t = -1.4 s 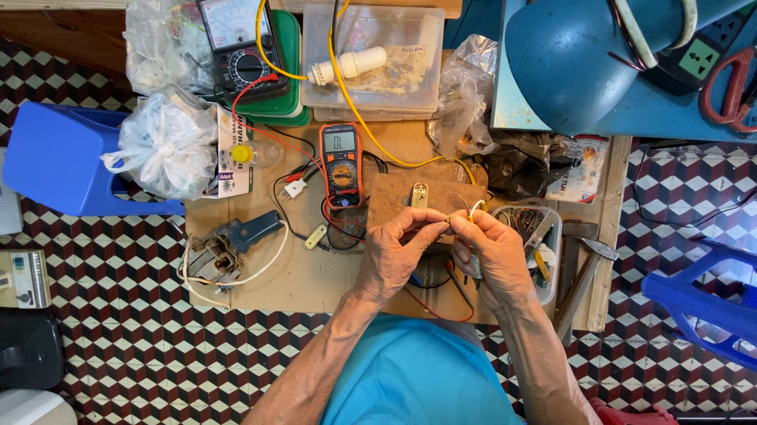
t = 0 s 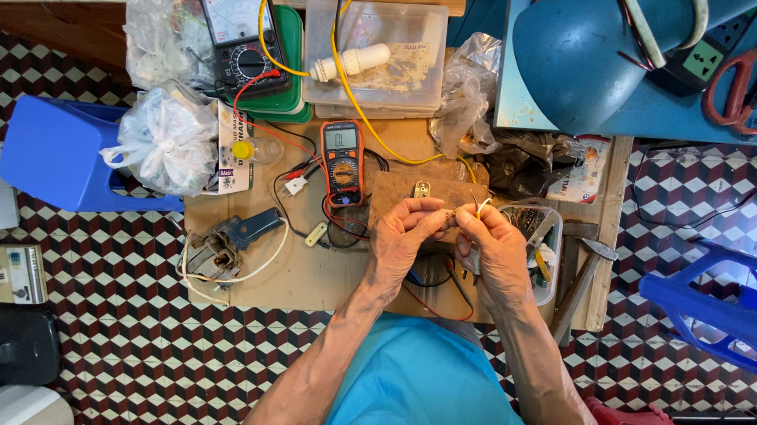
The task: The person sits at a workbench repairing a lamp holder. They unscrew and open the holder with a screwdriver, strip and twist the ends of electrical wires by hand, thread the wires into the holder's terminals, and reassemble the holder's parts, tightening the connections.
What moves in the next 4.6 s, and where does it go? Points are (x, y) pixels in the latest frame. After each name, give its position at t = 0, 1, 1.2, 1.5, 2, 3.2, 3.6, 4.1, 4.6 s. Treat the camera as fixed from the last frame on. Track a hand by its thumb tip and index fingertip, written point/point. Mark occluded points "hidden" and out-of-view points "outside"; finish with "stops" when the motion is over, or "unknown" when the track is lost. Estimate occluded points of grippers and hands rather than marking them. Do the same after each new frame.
cream holder part with brass terminals: (421, 191) (421, 191) (421, 191) (421, 191) (421, 191) (421, 191) (423, 201) (425, 207) (428, 206)
yellow electrical wire: (481, 208) (482, 210) (482, 210) (482, 210) (483, 211) (477, 217) (475, 219) (478, 219) (473, 226)
left hand: (437, 216)/(439, 204) (444, 220)/(444, 204) (444, 220)/(443, 203) (444, 222)/(440, 201) (450, 224)/(444, 192) (399, 203)/(393, 188) (428, 203)/(411, 194) (426, 206)/(423, 196) (423, 204)/(422, 197)
right hand: (467, 215)/(461, 215) (463, 216)/(461, 217) (462, 219)/(459, 217) (461, 219)/(459, 217) (466, 219)/(461, 219) (455, 225)/(452, 227) (450, 222)/(446, 228) (455, 223)/(448, 225) (448, 233)/(446, 237)

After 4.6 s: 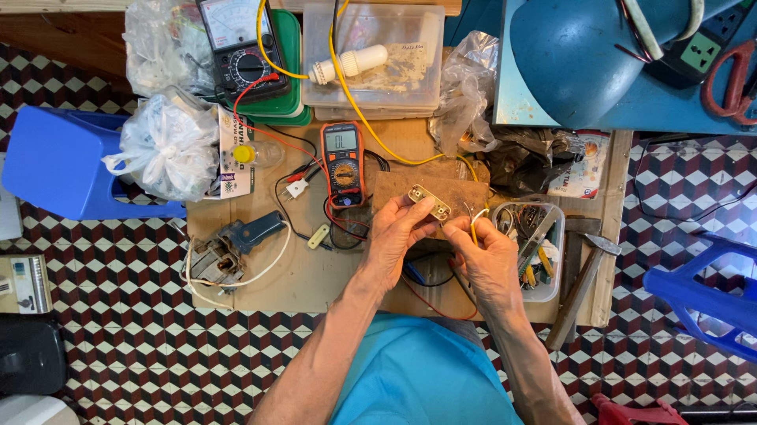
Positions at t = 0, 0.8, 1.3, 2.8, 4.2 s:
cream holder part with brass terminals: (429, 203) (441, 214) (442, 223) (429, 217) (421, 207)
yellow electrical wire: (475, 222) (480, 225) (477, 226) (477, 232) (489, 195)
left hand: (424, 202)/(423, 195) (439, 214)/(432, 203) (430, 218)/(439, 218) (417, 212)/(427, 207) (412, 213)/(421, 205)
right hand: (450, 230)/(448, 234) (456, 230)/(451, 234) (455, 235)/(451, 240) (474, 234)/(459, 238) (498, 228)/(498, 218)

